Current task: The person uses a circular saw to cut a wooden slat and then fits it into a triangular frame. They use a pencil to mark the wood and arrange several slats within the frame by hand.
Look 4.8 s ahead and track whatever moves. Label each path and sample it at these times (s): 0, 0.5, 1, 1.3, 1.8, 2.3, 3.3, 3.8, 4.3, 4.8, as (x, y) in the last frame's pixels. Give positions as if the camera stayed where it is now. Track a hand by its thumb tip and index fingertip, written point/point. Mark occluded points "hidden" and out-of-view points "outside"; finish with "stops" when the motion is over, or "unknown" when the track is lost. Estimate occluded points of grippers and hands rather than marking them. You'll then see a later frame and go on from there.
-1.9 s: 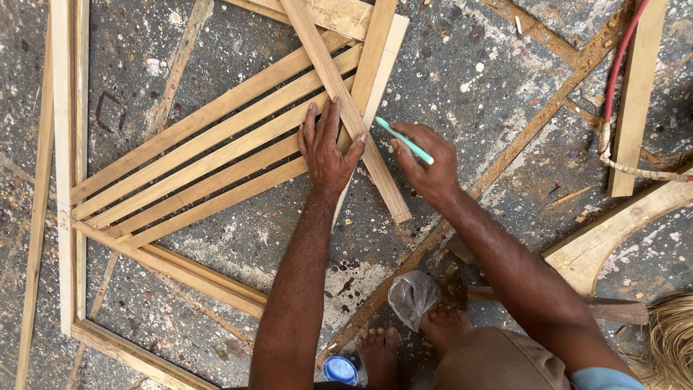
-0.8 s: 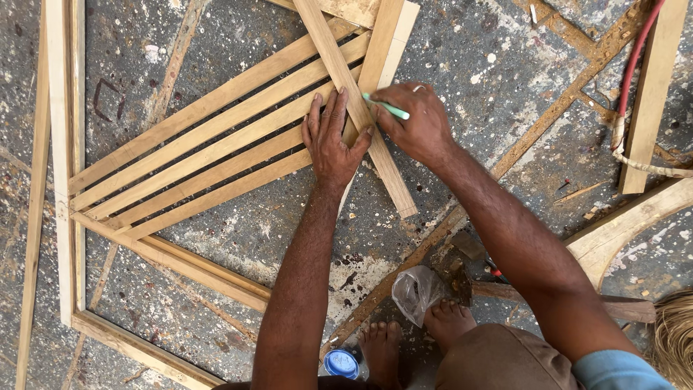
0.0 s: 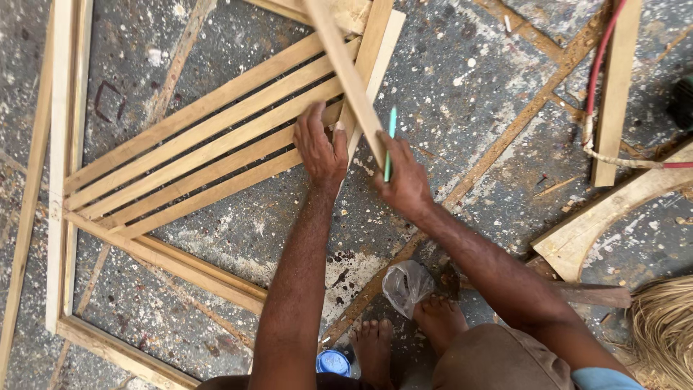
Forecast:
mint green pencil: (390, 144) (457, 159) (397, 167) (396, 164) (416, 158) stops
green circular saw: (682, 103) (682, 103) (682, 103) (682, 103) (682, 103) outside (473, 100) (459, 104) (450, 101) (450, 103)
thin wooden slat with one angled end: (346, 70) (459, 105) (358, 102) (354, 99) (288, 199) stops
flat tan wooden slat: (349, 114) (340, 139) (361, 137) (359, 136) (358, 142) (359, 148) (313, 209) (316, 217) (325, 217) (325, 217)
left hand: (344, 120)/(323, 97) (349, 149)/(330, 133) (372, 141)/(350, 121) (370, 141)/(350, 120) (364, 148)/(343, 131) (370, 157)/(350, 134) (340, 124)/(337, 119) (340, 121)/(340, 118) (337, 114)/(339, 109) (343, 112)/(340, 108)
right hand: (380, 173)/(382, 130) (445, 193)/(456, 153) (392, 196)/(392, 157) (389, 191)/(390, 154) (604, 202)/(593, 200) outside (438, 180)/(436, 161) (404, 182)/(411, 150) (409, 178)/(413, 154) (403, 177)/(405, 152)

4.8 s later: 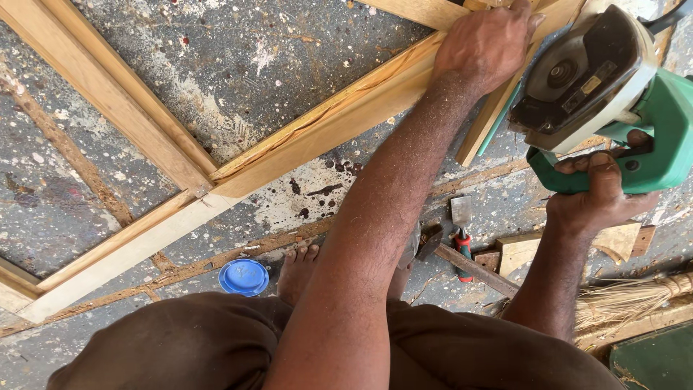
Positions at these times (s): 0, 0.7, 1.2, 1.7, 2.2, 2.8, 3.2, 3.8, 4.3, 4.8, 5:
green circular saw: (604, 103) (611, 95) (620, 89) (628, 79) (639, 65) (657, 51) (678, 26) outside outside outside outside
flat tan wooden slat: (360, 117) (359, 114) (360, 113) (363, 110) (364, 108) (366, 106) (368, 104) (396, 120) (516, 115) (454, 153) (452, 149)
left hand: (539, 19)/(517, 7) (537, 15)/(518, 9) (539, 19)/(517, 15) (539, 15)/(519, 17) (545, 13)/(523, 11) (548, 12)/(524, 14) (549, 13)/(524, 16) (543, 58)/(525, 38) (551, 119)/(516, 91) (450, 179)/(468, 135) (442, 175)/(474, 123)
right hand: (605, 161)/(622, 135) (607, 156)/(628, 129) (612, 150)/(634, 123) (615, 143)/(636, 121) (624, 134)/(646, 107) (643, 122)/(666, 92) (661, 92)/(689, 59) outside outside outside outside

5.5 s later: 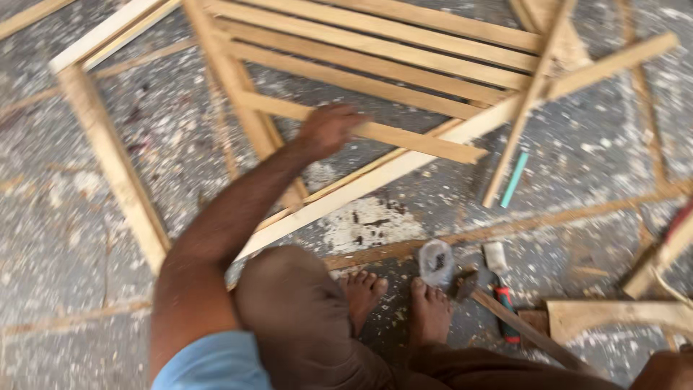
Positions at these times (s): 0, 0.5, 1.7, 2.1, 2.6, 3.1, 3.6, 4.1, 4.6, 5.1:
thin wooden slat with one angled end: (533, 92) (533, 92) (528, 64) (508, 70) (350, 56) (346, 45) (377, 49) (339, 67) (337, 66) (330, 56)
flat tan wooden slat: (360, 128) (345, 104) (332, 79) (327, 77) (337, 72) (340, 70) (336, 69) stops
left hand: (352, 139)/(366, 118) (339, 108)/(357, 100) (336, 93)/(344, 73) (336, 92)/(341, 71) (337, 83)/(340, 62) (337, 75)/(343, 61) (343, 82)/(344, 65) (344, 91)/(339, 65) stops
right hand: outside (554, 208)/(549, 205) (508, 120)/(520, 103) (511, 127)/(526, 110) (435, 81)/(428, 64) (427, 68)/(421, 50) (434, 66)/(432, 49) (406, 76)/(398, 58) (395, 72)/(389, 57) (394, 85)/(390, 63)

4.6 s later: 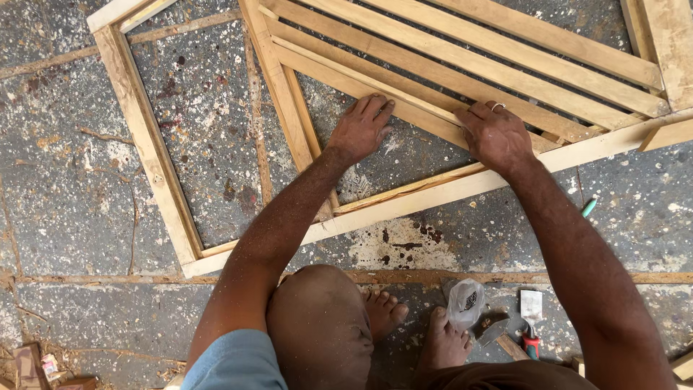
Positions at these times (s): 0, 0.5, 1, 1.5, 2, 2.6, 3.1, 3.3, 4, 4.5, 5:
thin wooden slat with one angled end: (388, 87) (382, 74) (392, 86) (386, 83) (379, 98) (379, 99) (396, 98) (397, 96) (393, 104) (371, 101) (371, 101)
flat tan wooden slat: (388, 102) (390, 101) (393, 103) (388, 102) (369, 106) (367, 107) (382, 103) (386, 103) (383, 107) (376, 99) (376, 99)
short wooden offcut: (668, 134) (668, 134) (668, 134) (668, 134) (668, 134) (668, 134) (668, 134) (668, 134) (668, 134) (668, 134) (685, 147)
left hand: (392, 130)/(390, 101) (389, 131)/(389, 100) (388, 130)/(389, 100) (387, 131)/(387, 101) (388, 132)/(390, 107) (394, 121)/(395, 105) (398, 126)/(392, 103) (394, 138)/(385, 106) (379, 165)/(373, 122) (276, 154)/(255, 134) (250, 147)/(229, 132)
right hand: (459, 126)/(455, 107) (454, 142)/(454, 112) (463, 128)/(461, 106) (455, 122)/(454, 103) (459, 124)/(448, 105) (470, 135)/(466, 110) (474, 128)/(464, 110) (468, 135)/(458, 118) (475, 195)/(480, 166) (553, 259)/(554, 247) (689, 170)/(668, 137)

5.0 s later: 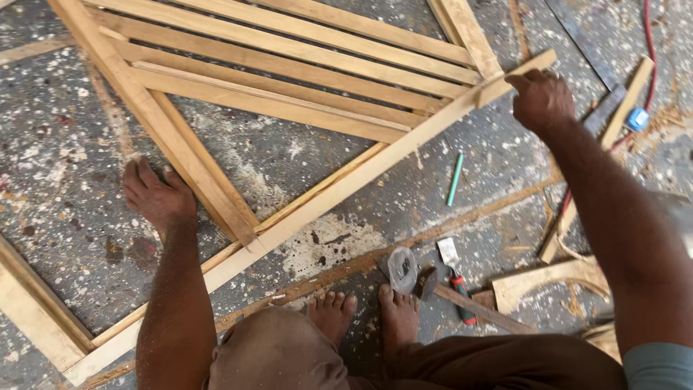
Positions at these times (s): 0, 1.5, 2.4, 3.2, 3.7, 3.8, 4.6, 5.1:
thin wooden slat with one angled end: (271, 95) (271, 95) (289, 85) (284, 76) (285, 68) (291, 65) (317, 127) (309, 123)
short wooden offcut: (516, 78) (530, 156) stops
left hand: (168, 159)/(136, 147) (167, 153)/(137, 140) (173, 139)/(144, 130) stops
right hand: (524, 92)/(505, 75) (443, 145)/(434, 131) (404, 114)/(396, 98) (362, 101)/(360, 86) (362, 96)/(361, 86) (364, 91)/(362, 80) (387, 146)/(381, 126) (377, 151)/(373, 129)

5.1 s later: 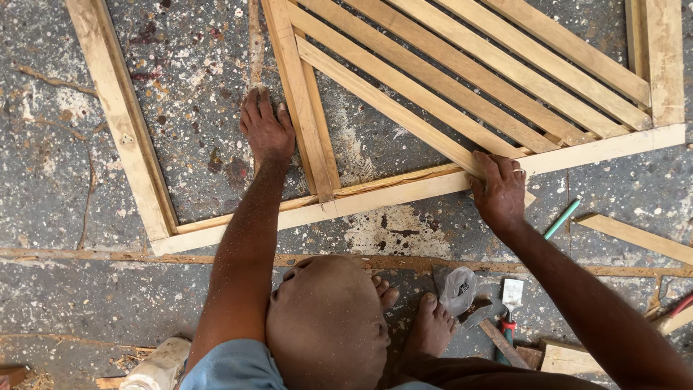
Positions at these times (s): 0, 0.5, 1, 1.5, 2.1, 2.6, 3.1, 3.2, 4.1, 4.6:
thin wooden slat with one angled end: (412, 121) (412, 120) (417, 132) (415, 130) (431, 166) (445, 195) (447, 191) (449, 181) (420, 127) (414, 123)
left hand: (281, 101)/(262, 84) (284, 101)/(267, 86) (369, 116)/(368, 83) (359, 113)/(366, 84) (313, 81)/(289, 63) (289, 98)/(315, 100) (277, 105)/(307, 104) (292, 108)/(319, 103) (366, 91)/(365, 99) (359, 93)/(360, 96)
right hand: (471, 179)/(479, 154) (473, 181)/(481, 156) (496, 200)/(505, 174) (498, 194)/(511, 171) (535, 247)/(534, 230) (560, 274)/(565, 257) (553, 265)/(565, 242) (547, 260)/(560, 237) (505, 192)/(515, 169) (498, 192)/(509, 170)

